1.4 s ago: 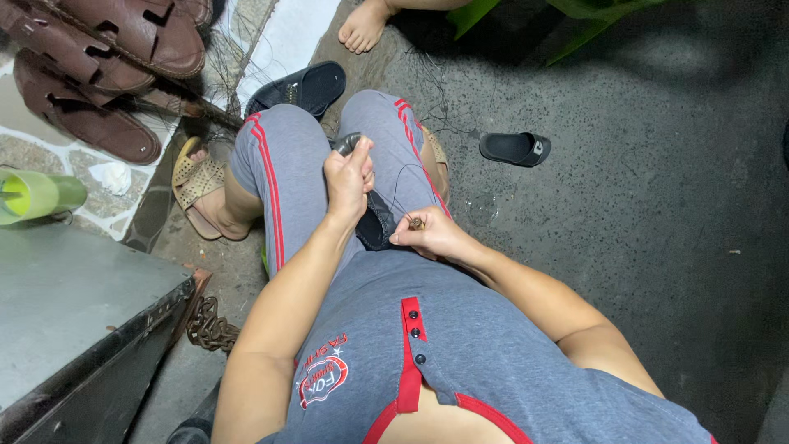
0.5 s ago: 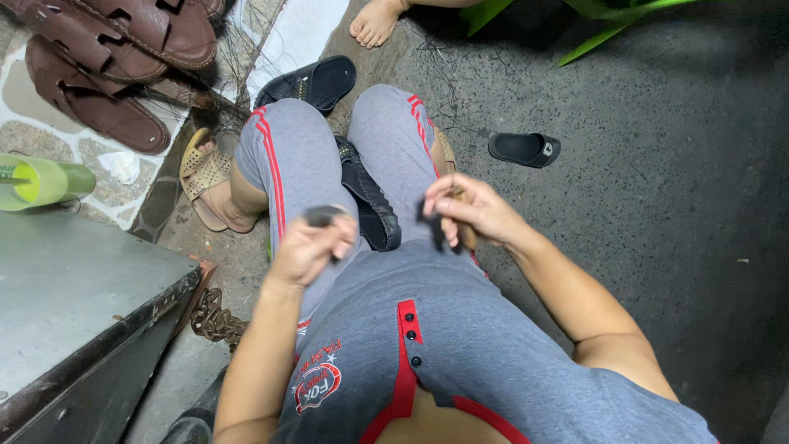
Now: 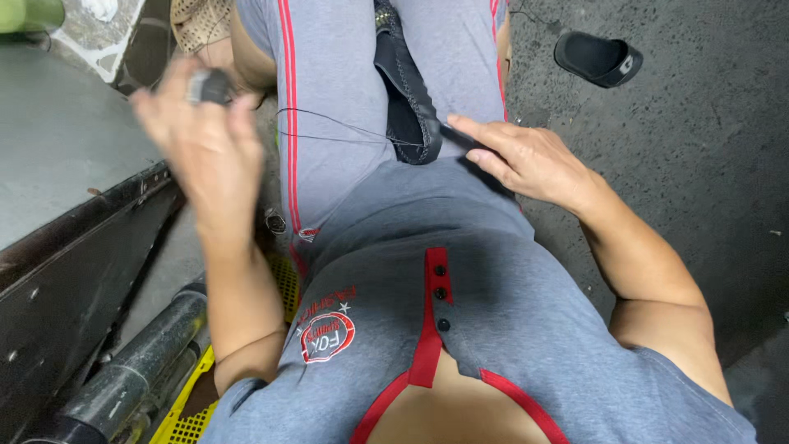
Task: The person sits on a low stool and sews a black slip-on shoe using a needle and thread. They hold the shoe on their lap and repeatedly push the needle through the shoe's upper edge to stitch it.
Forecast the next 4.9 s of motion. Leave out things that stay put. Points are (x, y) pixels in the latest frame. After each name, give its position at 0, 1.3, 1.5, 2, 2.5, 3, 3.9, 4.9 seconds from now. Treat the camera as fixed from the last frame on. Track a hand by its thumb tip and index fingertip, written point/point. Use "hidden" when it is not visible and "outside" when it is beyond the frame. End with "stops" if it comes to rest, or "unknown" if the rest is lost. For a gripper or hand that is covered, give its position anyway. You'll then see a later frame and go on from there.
wooden-handled sewing awl: (466, 137) (471, 141) (464, 139) (454, 151) (460, 148) (471, 151) (470, 171) (670, 68)
black sewing thread: (330, 127) (312, 127) (312, 127) (303, 135) (311, 150) (312, 152) hidden (474, 113)
left hand: (237, 86)/(223, 87) (435, 162)/(424, 113) (436, 160)/(425, 109) (400, 163)/(385, 165) (414, 146)/(411, 148) (427, 149)/(432, 124) (428, 155)/(419, 170) (397, 138)/(404, 118)
right hand: (474, 157)/(451, 120) (469, 159)/(443, 135) (459, 153)/(439, 134) (446, 165)/(429, 150) (454, 157)/(432, 145) (482, 162)/(446, 150) (437, 177)/(437, 175) (722, 2)/outside

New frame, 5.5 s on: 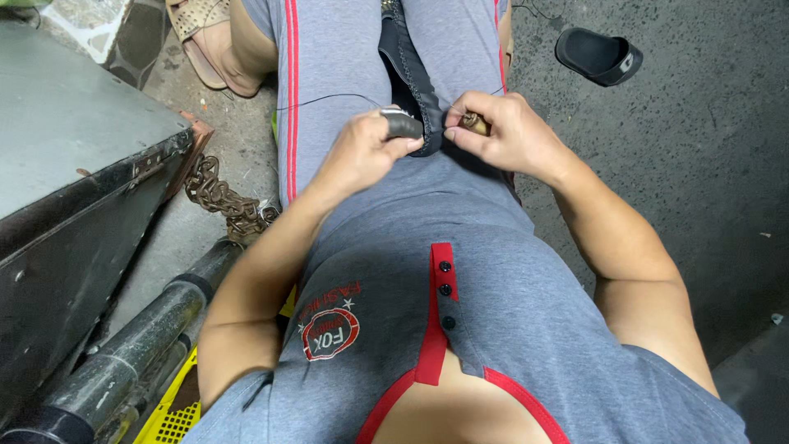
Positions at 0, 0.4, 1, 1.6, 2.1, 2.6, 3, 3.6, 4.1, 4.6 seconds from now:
black slip-on shoe with stitched edge: (411, 76) (416, 92) (418, 103) (411, 78) (415, 72) (414, 74) (407, 68) (411, 64) (407, 68) (407, 73)
wooden-handled sewing awl: (472, 122) (472, 117) (480, 119) (468, 137) (473, 135) (468, 127) (466, 148) (467, 134) (462, 140) (460, 143)
black sewing thread: (335, 97) (451, 95) (415, 135) (340, 125) (313, 109) (313, 109) (313, 109) (369, 133) (304, 138) (299, 139)
left hand: (419, 145)/(422, 136) outside/(398, 10) (422, 68)/(438, 81) (253, 76)/(199, 38) (438, 158)/(422, 96) (443, 157)/(422, 107) (438, 164)/(421, 114) (347, 150)/(314, 162) (412, 152)/(397, 161) (394, 167)/(378, 167)
right hand: (448, 136)/(452, 129) (440, 131)/(445, 133) (444, 143)/(452, 143) (470, 152)/(445, 123) (478, 147)/(447, 123) (467, 140)/(441, 122) (463, 162)/(441, 143) (460, 141)/(442, 128) (455, 152)/(436, 133) (449, 154)/(432, 137)

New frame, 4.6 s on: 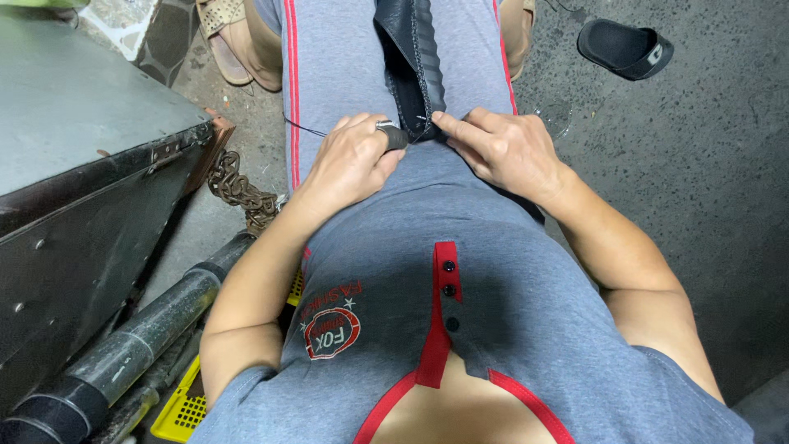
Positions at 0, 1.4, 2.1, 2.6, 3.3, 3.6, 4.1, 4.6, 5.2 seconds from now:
black slip-on shoe with stitched edge: (412, 59) (419, 53) (413, 63) (414, 65) (418, 64) (417, 66) (418, 62) (425, 77) (405, 60)
wooden-handled sewing awl: (464, 127) (503, 147) (469, 158) (451, 144) (537, 103) (472, 121) (480, 119) (480, 116) (496, 119)
black sewing thread: (308, 128) (317, 136) (319, 135) (311, 137) (357, 82) (366, 84) (475, 83) (476, 84) (364, 97)
left hand: (399, 154)/(383, 154) (416, 111)/(413, 97) (432, 140)/(427, 143) (418, 126)/(418, 140) (396, 130)/(402, 126) (416, 139)/(401, 133) (404, 132)/(405, 111) outside/(417, 3) (326, 70)/(327, 71)
right hand: (453, 139)/(435, 121) (524, 165)/(484, 136) (439, 159)/(438, 156) (458, 158)/(454, 145) (503, 101)/(504, 69) (451, 126)/(456, 121) (443, 131)/(455, 133) (440, 129)/(451, 132) (488, 128)/(471, 86)

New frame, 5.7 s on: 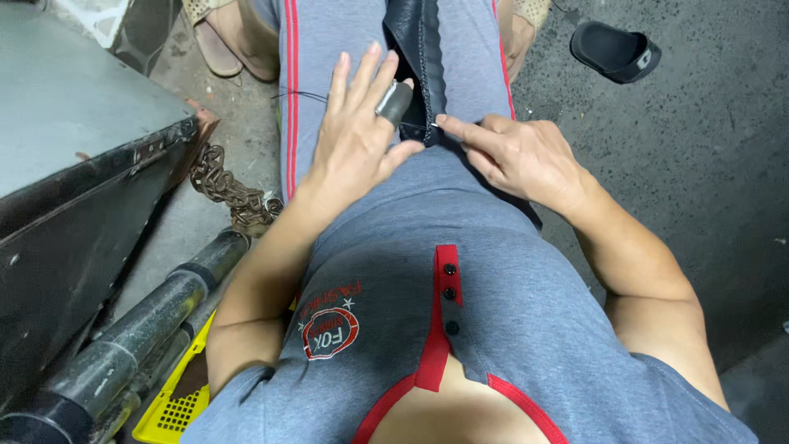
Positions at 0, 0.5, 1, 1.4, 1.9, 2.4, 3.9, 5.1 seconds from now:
black slip-on shoe with stitched edge: (417, 62) (427, 56) (425, 57) (414, 68) (415, 68) (413, 68) (413, 72) (425, 93)
wooden-handled sewing awl: (469, 136) (488, 126) (465, 117) (457, 131) (463, 134) (468, 141) (448, 149) (478, 125)
black sewing thread: (306, 95) (306, 95) (306, 95) (301, 117) (302, 128) (307, 131) (307, 140) (463, 101)
left hand: (423, 150)/(407, 82) (441, 149)/(424, 83) (440, 138)/(407, 118) (399, 143)/(384, 150) (418, 134)/(423, 132) (412, 146)/(418, 122) (406, 132)/(412, 143) (444, 7)/(441, 39)
right hand: (470, 150)/(442, 117) (480, 146)/(448, 116) (460, 125)/(439, 109) (449, 143)/(435, 131) (454, 142)/(438, 134) (465, 154)/(434, 138) (448, 161)/(441, 150) (442, 141)/(447, 145)

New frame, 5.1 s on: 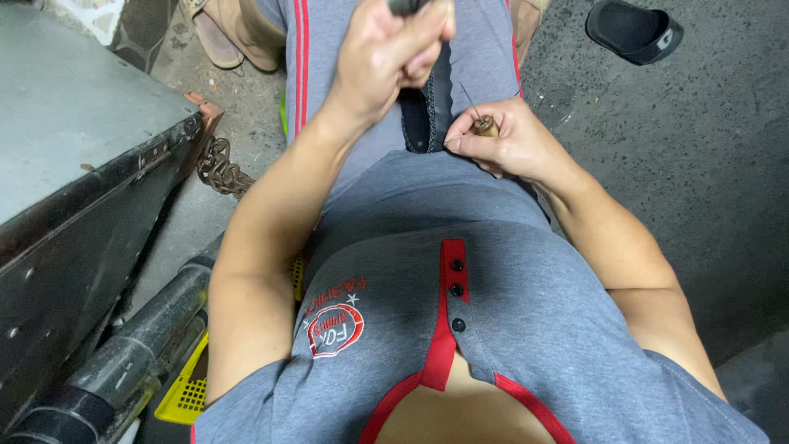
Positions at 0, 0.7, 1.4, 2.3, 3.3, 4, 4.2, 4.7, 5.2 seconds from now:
black slip-on shoe with stitched edge: (429, 91) (419, 76) (426, 66) (421, 69) (420, 75) (421, 62) (418, 67) (419, 76) (418, 78)
wooden-handled sewing awl: (485, 125) (483, 140) (483, 135) (467, 139) (471, 146) (498, 144) (501, 152) (477, 171) (452, 155)
black sewing thread: (469, 101) (366, 132) (312, 126) (303, 147) (305, 150) (313, 148) (317, 150) (319, 147) (310, 146)
left hand: (446, 10)/(445, 40) (311, 96)/(332, 108) (436, 158)/(421, 93) (410, 150)/(394, 136) (422, 149)/(423, 145) (430, 142)/(430, 117) (415, 130)/(419, 114) (438, 148)/(432, 154) (420, 148)/(424, 147)
right hand: (447, 141)/(452, 146) (485, 146)/(465, 107) (478, 153)/(451, 124) (459, 151)/(441, 140) (462, 155)/(445, 149) (512, 153)/(467, 140) (523, 167)/(486, 144) (442, 173)/(438, 168) (456, 169)/(455, 158)

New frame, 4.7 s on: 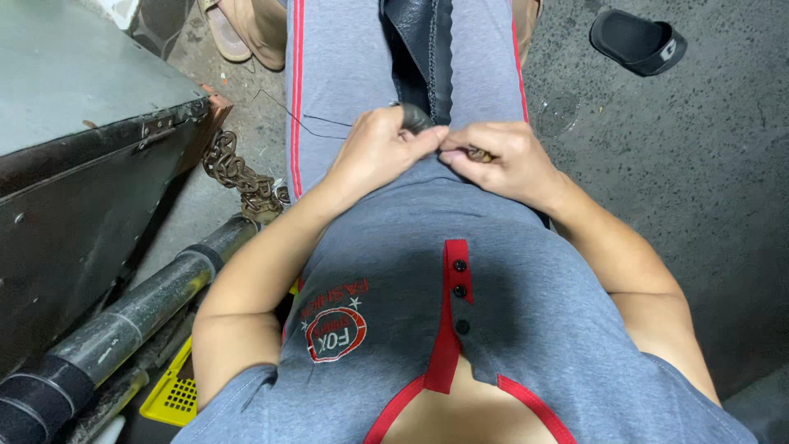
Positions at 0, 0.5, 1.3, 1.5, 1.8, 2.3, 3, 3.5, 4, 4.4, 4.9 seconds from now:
wooden-handled sewing awl: (476, 153) (451, 137) (481, 113) (489, 108) (481, 107) (484, 109) (480, 120) (475, 114) (465, 129) (468, 124) (479, 122)
black sewing thread: (320, 126) (312, 125) (450, 123) (471, 79) (463, 81) (400, 89) (319, 100) (319, 100) (309, 110) (311, 123) (315, 121)
left hand: (438, 129)/(432, 137) (420, 129)/(425, 130) (427, 134)/(432, 105) (407, 52)/(402, 86) outside/(394, 8) (406, 113)/(405, 127) (440, 144)/(419, 86) (447, 137)/(417, 102) (414, 143)/(412, 138) (423, 118)/(418, 120) (433, 128)/(435, 105)
right hand: (441, 155)/(437, 149) (455, 150)/(454, 140) (450, 121)/(458, 122) (451, 126)/(460, 130) (443, 126)/(454, 130) (467, 116)/(456, 82) (479, 139)/(451, 108) (471, 130)/(447, 106) (458, 139)/(444, 129) (457, 136)/(443, 129) (480, 139)/(447, 120)

